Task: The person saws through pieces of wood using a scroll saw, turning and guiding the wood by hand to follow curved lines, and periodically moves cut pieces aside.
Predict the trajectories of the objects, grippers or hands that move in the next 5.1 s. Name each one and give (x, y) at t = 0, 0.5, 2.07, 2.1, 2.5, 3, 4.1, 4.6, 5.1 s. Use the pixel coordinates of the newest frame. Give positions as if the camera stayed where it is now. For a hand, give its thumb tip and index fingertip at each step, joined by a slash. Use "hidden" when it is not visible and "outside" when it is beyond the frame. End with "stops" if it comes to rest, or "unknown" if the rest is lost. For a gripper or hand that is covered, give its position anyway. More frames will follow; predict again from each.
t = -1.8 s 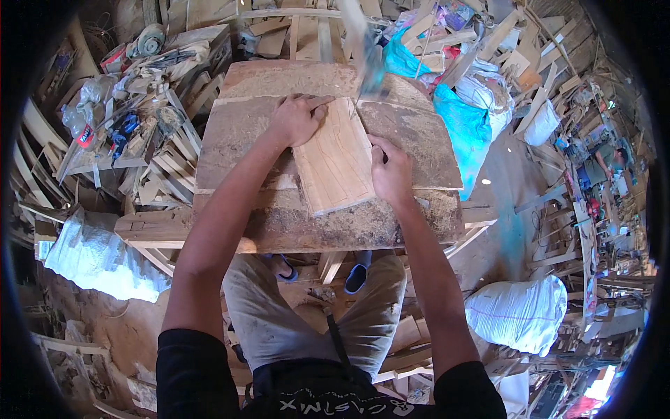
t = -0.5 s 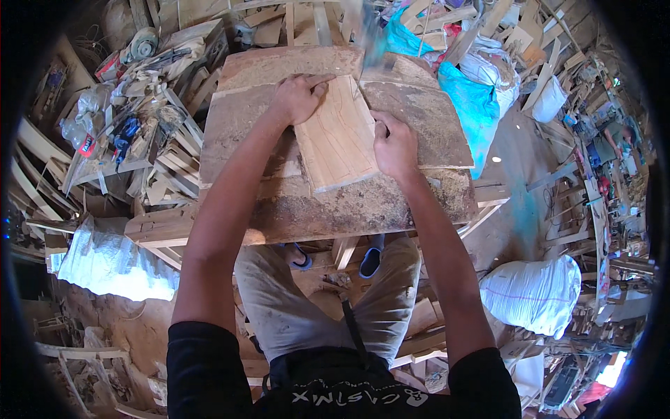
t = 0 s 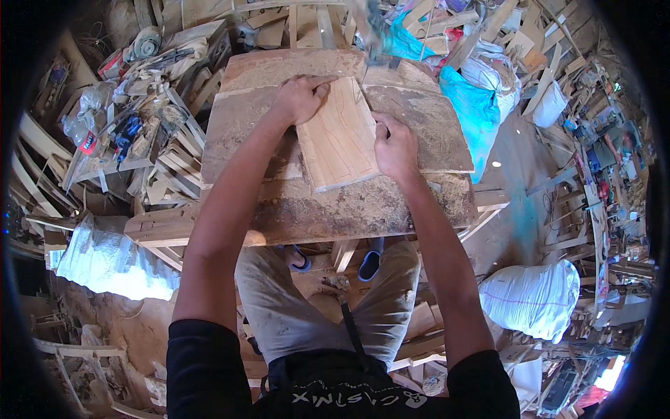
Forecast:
light wooden board: (338, 135) (336, 134) (330, 127) (330, 127) (330, 124) (332, 114) (334, 114) (335, 111) (335, 109)
left hand: (326, 86)/(333, 78) (325, 84)/(333, 77) (326, 78)/(334, 72) (326, 78)/(333, 72) (329, 77)/(336, 71) (357, 165)/(339, 112) (347, 163)/(335, 108) (345, 160)/(337, 104) unknown
right hand: (381, 126)/(374, 113) (381, 125)/(374, 113) (375, 122)/(370, 110) (374, 122)/(370, 110) (374, 123)/(371, 111) (374, 116)/(371, 107) (367, 96)/(365, 88) stops

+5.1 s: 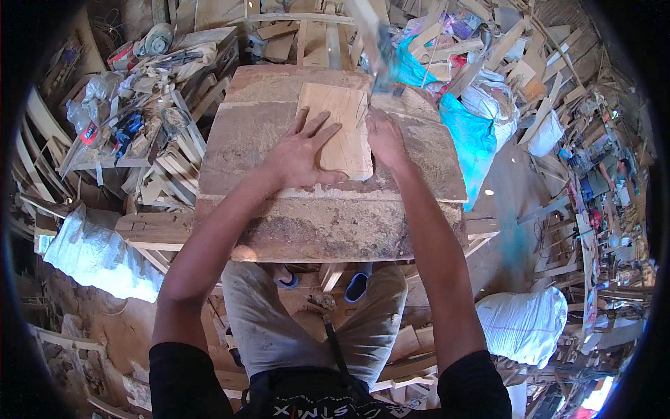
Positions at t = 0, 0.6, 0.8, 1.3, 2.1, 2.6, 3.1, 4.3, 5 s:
light wooden board: (335, 130) (333, 128) (335, 126) (333, 124) (332, 119) (332, 118) (330, 117) (330, 112) (330, 110)

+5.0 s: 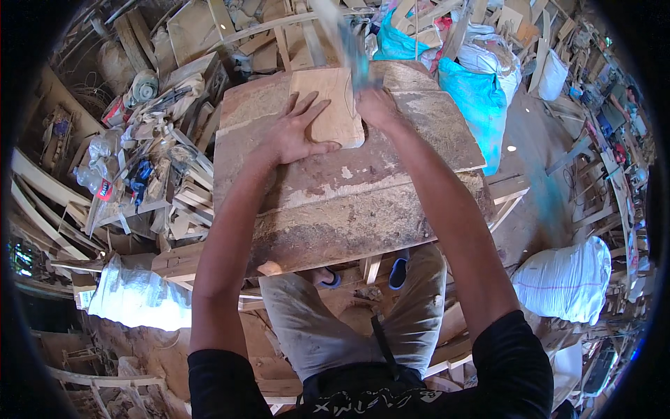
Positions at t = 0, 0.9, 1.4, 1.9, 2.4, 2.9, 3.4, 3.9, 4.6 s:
light wooden board: (326, 107) (326, 104) (328, 102) (327, 100) (328, 99) (336, 95) (334, 94) (329, 95) (335, 92)
right hand: (358, 95)/(360, 95) (356, 93)/(355, 89) (355, 90)/(358, 88) (357, 88)/(360, 88) (357, 83)/(361, 86) (358, 81)/(364, 78) (363, 78)/(366, 81) (358, 80)/(362, 85) (358, 84)/(362, 80)

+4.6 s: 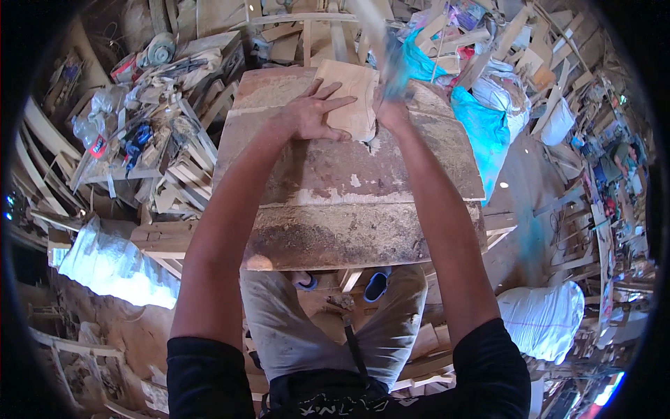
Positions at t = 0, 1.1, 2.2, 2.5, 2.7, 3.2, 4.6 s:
light wooden board: (347, 100) (336, 98) (311, 112) (307, 126) (306, 136) (333, 218) (383, 193)
thin wooden offcut strip: hidden hidden (352, 118) (398, 108) (447, 170) hidden hidden
left hand: (345, 143)/(354, 99) (334, 139)/(344, 97) (318, 137)/(315, 111) (294, 103)/(294, 80) (301, 121)/(293, 107) (331, 198)/(298, 205) (349, 116)/(337, 101)
right hand: (370, 96)/(373, 93) (360, 97)/(363, 96) (343, 97)/(348, 85) (401, 120)/(396, 102) (464, 196)/(462, 178) (453, 261)/(480, 247) (374, 258)/(384, 199)

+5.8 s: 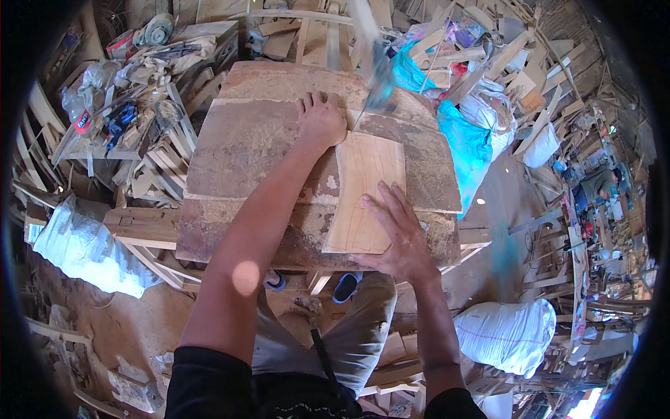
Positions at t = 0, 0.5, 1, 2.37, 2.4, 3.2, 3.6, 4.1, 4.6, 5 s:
light wooden board: (366, 193) (366, 189) (350, 183) (366, 184) (366, 184) (365, 179) (366, 178) (365, 176) stops
left hand: (337, 115)/(330, 100) (338, 113)/(330, 99) (324, 105)/(321, 90) (340, 111)/(332, 93) (341, 110)/(332, 93) (340, 107)/(332, 92) (340, 108)/(334, 93) (337, 105)/(336, 90) stops
right hand: (356, 259)/(367, 199) (354, 254)/(365, 196) (343, 249)/(363, 191) (356, 246)/(366, 188) (356, 246)/(366, 188) (355, 240)/(366, 184) (353, 239)/(366, 181) (353, 237)/(370, 176) (351, 232)/(374, 171) (350, 229)/(374, 171)

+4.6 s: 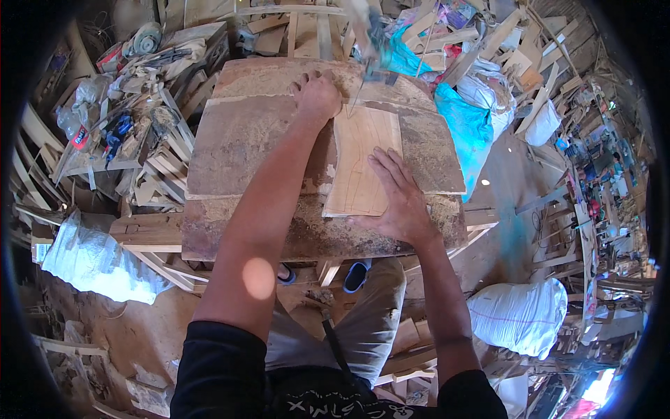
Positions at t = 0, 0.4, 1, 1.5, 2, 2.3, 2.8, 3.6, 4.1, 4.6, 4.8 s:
light wooden board: (364, 160) (362, 160) (364, 158) (362, 157) (362, 155) (362, 154) (361, 151) (358, 150) stops
left hand: (332, 93)/(328, 76) (330, 90)/(329, 75) (336, 91)/(329, 79) (337, 91)/(335, 76) (339, 88)/(334, 76) (339, 88)/(336, 76) (337, 86)/(334, 74) (337, 83)/(336, 71) (336, 82)/(334, 69) (342, 81)/(340, 69) (344, 81)/(342, 68)
right hand: (355, 220)/(374, 157) (353, 217)/(373, 156) (355, 217)/(374, 157) (353, 215)/(371, 155) (349, 213)/(370, 154) (348, 212)/(369, 153) (348, 209)/(368, 151) (341, 203)/(370, 147) (336, 201)/(368, 146) (334, 200)/(368, 144) (331, 198)/(366, 143)

